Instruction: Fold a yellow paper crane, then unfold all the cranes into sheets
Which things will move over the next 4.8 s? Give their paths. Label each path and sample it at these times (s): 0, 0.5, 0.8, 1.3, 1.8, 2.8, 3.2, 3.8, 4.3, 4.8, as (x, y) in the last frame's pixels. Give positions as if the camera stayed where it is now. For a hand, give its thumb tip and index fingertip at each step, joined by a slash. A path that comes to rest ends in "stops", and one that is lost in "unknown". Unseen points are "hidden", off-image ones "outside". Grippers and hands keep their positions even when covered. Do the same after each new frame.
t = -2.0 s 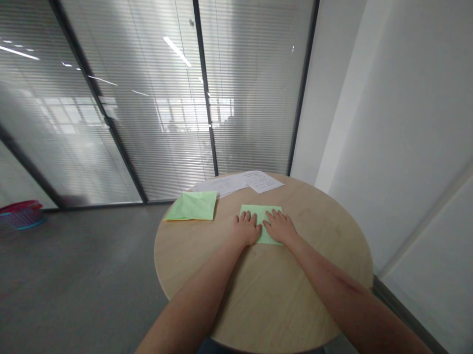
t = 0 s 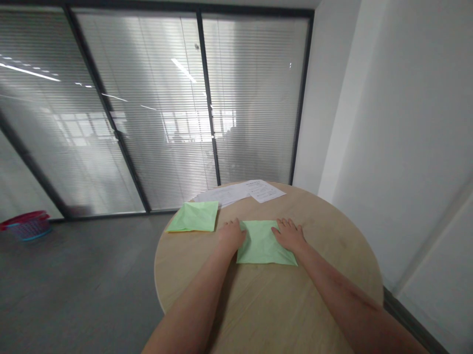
green paper sheet: (264, 242) (264, 242) (264, 239) (265, 238) (246, 213) (195, 217) (195, 217) (198, 217) (201, 216) (249, 235)
stack of green and yellow sheets: (194, 217) (194, 217) (194, 217) (194, 217) (194, 217) (194, 217) (194, 217) (199, 217) (203, 217) (249, 236)
left hand: (244, 231)/(238, 223) (248, 234)/(240, 227) (249, 230)/(245, 219) (245, 230)/(251, 227) (221, 212)/(228, 204) (178, 215)/(182, 212) (177, 214)/(180, 211) unknown
right hand: (274, 228)/(278, 220) (276, 228)/(281, 221) (276, 228)/(281, 222) (278, 227)/(284, 221) (285, 215)/(286, 209) (286, 215)/(283, 214) (285, 216)/(282, 215) (282, 216)/(280, 215) (281, 216)/(278, 215) (262, 229)/(260, 219)

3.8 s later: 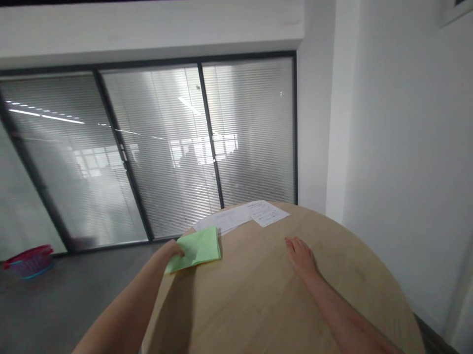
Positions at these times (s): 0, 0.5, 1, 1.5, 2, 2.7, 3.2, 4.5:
green paper sheet: (199, 246) (202, 246) (254, 266) (257, 270) (259, 270) (258, 269) (254, 258) (244, 259)
stack of green and yellow sheets: (199, 248) (203, 248) (254, 268) (257, 272) (259, 273) (259, 270) (255, 255) (244, 261)
right hand: (289, 242)/(287, 240) (288, 242)/(285, 240) (267, 259)/(264, 247) (263, 270)/(262, 255) (274, 263)/(276, 250) (273, 257)/(277, 254) (273, 246)/(272, 234) unknown

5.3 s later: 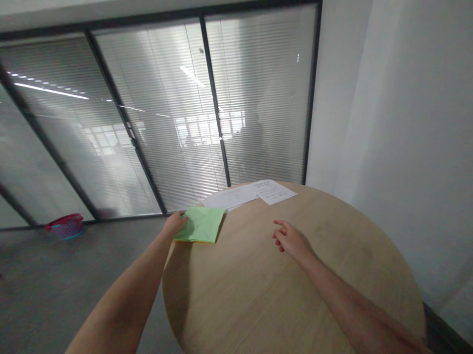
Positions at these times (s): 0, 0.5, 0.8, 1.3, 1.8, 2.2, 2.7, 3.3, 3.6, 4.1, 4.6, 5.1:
left hand: (186, 218)/(186, 215) (215, 220)/(214, 214) (217, 221)/(215, 214) (225, 213)/(226, 211) (259, 235)/(256, 231) (259, 233)/(255, 228) (257, 236)/(256, 229) (257, 238)/(257, 231) (257, 238)/(257, 232) (256, 240)/(257, 235) (242, 231)/(245, 226) (215, 228)/(211, 224)

